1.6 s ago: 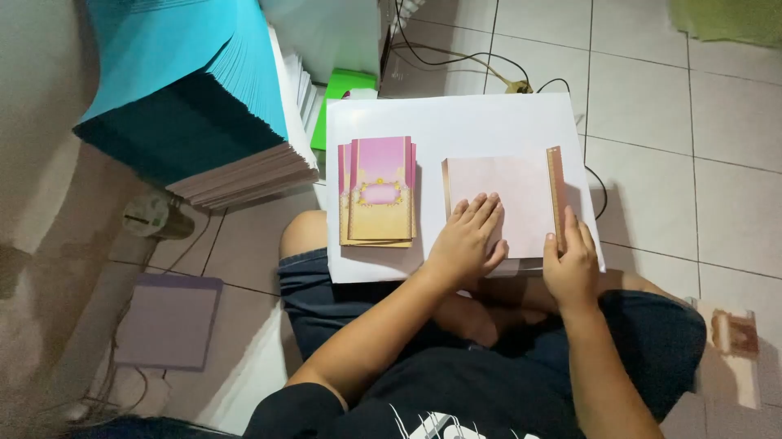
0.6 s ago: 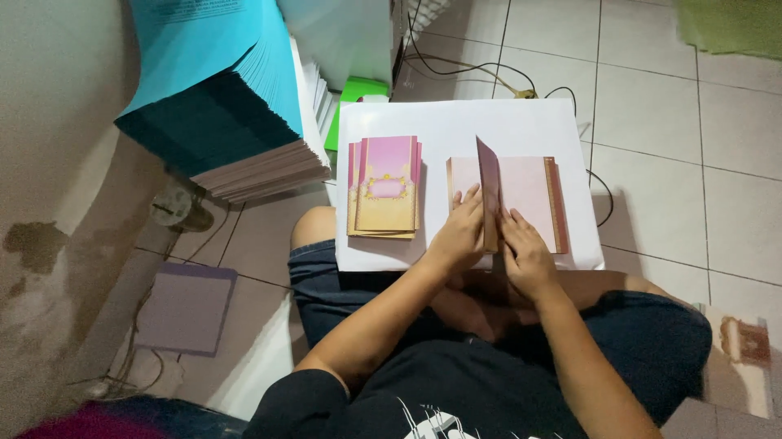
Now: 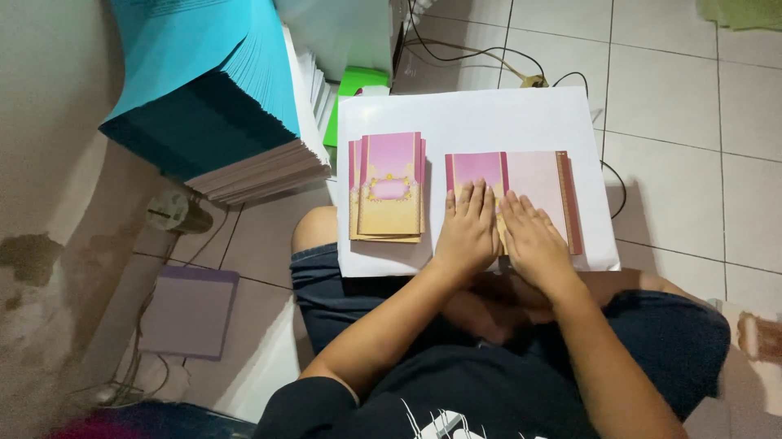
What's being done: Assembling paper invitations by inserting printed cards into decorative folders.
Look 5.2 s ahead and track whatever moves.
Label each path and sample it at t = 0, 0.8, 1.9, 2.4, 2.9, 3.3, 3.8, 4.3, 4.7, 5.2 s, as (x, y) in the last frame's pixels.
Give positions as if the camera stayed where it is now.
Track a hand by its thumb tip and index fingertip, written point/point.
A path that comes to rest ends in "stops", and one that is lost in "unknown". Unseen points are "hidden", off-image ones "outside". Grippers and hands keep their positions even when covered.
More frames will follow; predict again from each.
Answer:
pink and gold invitation card: (477, 199) (478, 199) (376, 170) (380, 185) stops
pink and gold invitation card: (538, 183) (538, 183) (538, 183) (538, 183) (538, 183) (529, 204) (503, 200) (477, 201) stops
left hand: (492, 223)/(490, 190) (489, 222)/(487, 187) (396, 210)/(407, 184) (519, 233)/(528, 202) (519, 232)/(517, 195) (518, 233)/(516, 197) (506, 250)/(512, 201) (499, 219)/(501, 181) (498, 221)/(488, 189) (496, 223)/(488, 188)
right hand: (505, 234)/(501, 201) (497, 200)/(500, 166) (538, 224)/(553, 194) (540, 223)/(554, 192) (542, 222)/(576, 197) (557, 217)/(578, 204) (574, 216)/(526, 199) (516, 241)/(506, 213) (494, 192)/(495, 159) (503, 233)/(504, 197)

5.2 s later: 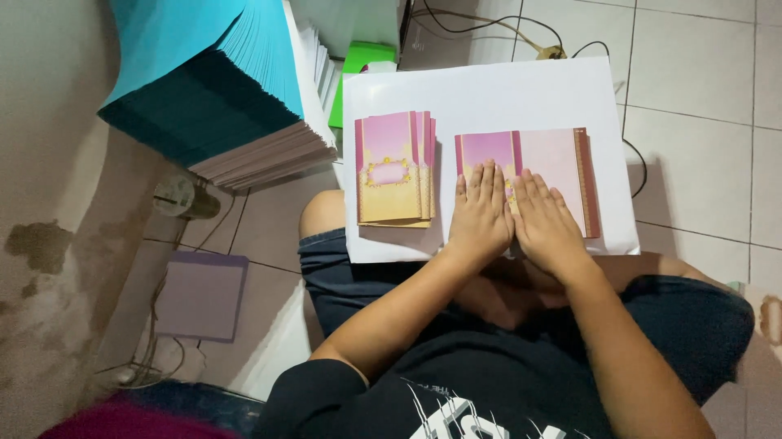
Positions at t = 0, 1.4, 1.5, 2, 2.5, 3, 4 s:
pink and gold invitation card: (489, 183) (389, 164) (392, 165) (387, 169) stops
pink and gold invitation card: (552, 165) (552, 165) (552, 165) (552, 165) (539, 199) (495, 192) (481, 186)
left hand: (508, 207)/(500, 171) (423, 211)/(428, 173) (445, 222)/(434, 176) (529, 218)/(531, 180) (527, 220)/(526, 184) (497, 200)/(503, 161) (501, 207)/(497, 171)
right hand: (515, 217)/(516, 180) (542, 194)/(555, 163) (542, 194)/(555, 163) (539, 195)/(556, 165) (568, 210)/(598, 182) (517, 218)/(519, 184) (509, 187)/(513, 152)

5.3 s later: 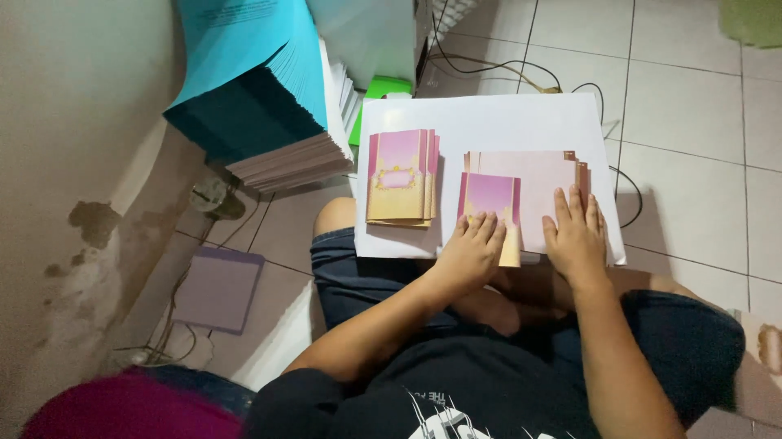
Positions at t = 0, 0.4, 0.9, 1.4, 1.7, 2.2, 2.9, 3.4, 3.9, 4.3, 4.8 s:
pink and gold invitation card: (489, 217) (398, 162) (393, 176) (393, 176) (393, 176) (393, 176) (393, 176) hidden hidden hidden hidden
pink and gold invitation card: (535, 193) (535, 193) (535, 193) (527, 179) (488, 191) (485, 191) (485, 205) (397, 155) (398, 181) stops
left hand: (497, 257)/(504, 223) (415, 196)/(426, 170) (512, 228)/(522, 200) (513, 226)/(520, 193) (476, 195)/(470, 158) (500, 212)/(499, 183) (518, 282)/(523, 224) (420, 197)/(432, 174) (516, 222)/(524, 190) (522, 229)/(530, 198) (520, 228)/(522, 197)
right hand: (543, 218)/(558, 193) (540, 217)/(554, 192) (537, 215)/(590, 198) (605, 194)/(538, 183) (519, 237)/(505, 208) (505, 190)/(502, 162) (549, 222)/(547, 188) (534, 231)/(534, 200) (528, 232)/(534, 199) (563, 226)/(586, 211) (583, 221)/(598, 197)

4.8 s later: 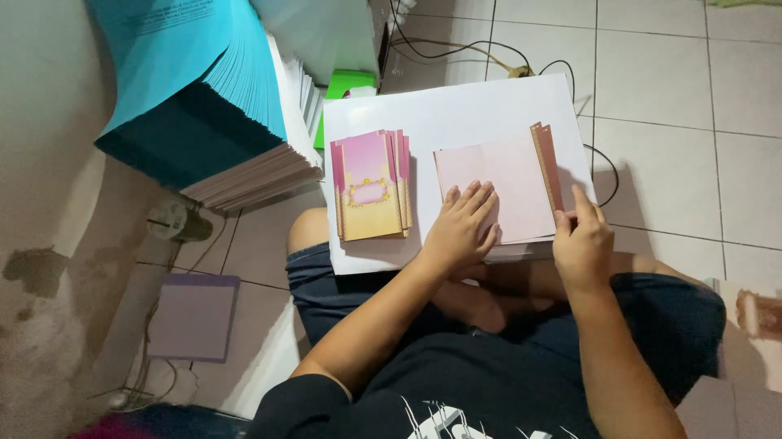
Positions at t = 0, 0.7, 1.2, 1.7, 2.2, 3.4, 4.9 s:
pink and gold invitation card: (495, 193) (458, 195) (440, 199) (442, 196) (450, 215) (342, 180) hidden
left hand: (498, 228)/(498, 195) (484, 224)/(492, 192) (476, 220)/(465, 186) (476, 218)/(463, 186) (477, 224)/(464, 191) (319, 177)/(312, 177) (377, 213)/(357, 190)
right hand: (561, 215)/(575, 189) (490, 224)/(487, 196) (490, 230)/(485, 198) (473, 198)/(474, 164) (475, 196)/(476, 165) (375, 165)/(393, 152) (398, 211)/(397, 160)

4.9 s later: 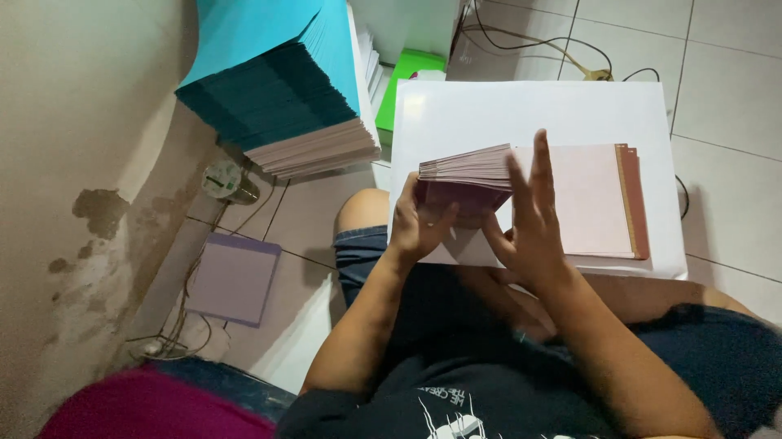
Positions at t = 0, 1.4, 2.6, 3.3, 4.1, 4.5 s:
stack of folded pink and gold invitations: (464, 185) (448, 179) (451, 157) (470, 170) (447, 162) (449, 161)
left hand: (460, 203)/(441, 176) (415, 182)/(408, 167) (455, 181)/(441, 163) (469, 186)/(451, 155) (447, 160)/(413, 135) (480, 183)/(467, 148)
right hand: (486, 204)/(506, 150) (433, 182)/(424, 165) (473, 183)/(474, 182) (479, 209)/(497, 154) (472, 157)/(474, 157) (481, 151)/(492, 152)

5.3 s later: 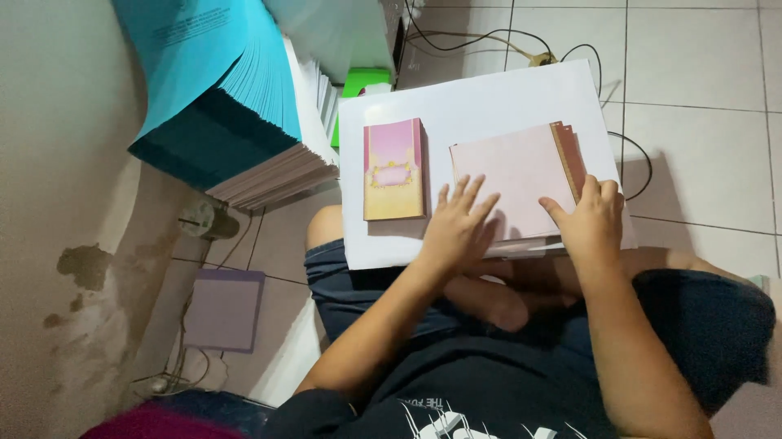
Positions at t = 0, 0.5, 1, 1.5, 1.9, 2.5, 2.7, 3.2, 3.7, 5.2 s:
pink and gold invitation card: (513, 183) (518, 184) (514, 185) (516, 185) (494, 189) (483, 192) (482, 191) (485, 196) (514, 209) (396, 164)
left hand: (494, 224)/(500, 194) (508, 224)/(517, 198) (512, 228)/(519, 197) (510, 229)/(515, 198) (470, 210)/(471, 173) (503, 219)/(494, 184) (503, 218)/(493, 183) (525, 245)/(496, 188) (463, 229)/(479, 224) (368, 185)/(359, 168)
right hand: (542, 203)/(587, 181) (585, 194)/(595, 186) (578, 192)/(579, 174) (570, 194)/(566, 191) (512, 214)/(510, 191) (507, 179)/(494, 149) (513, 195)/(499, 164) (516, 174)/(497, 152) (563, 173)/(560, 145) (424, 180)/(427, 150)

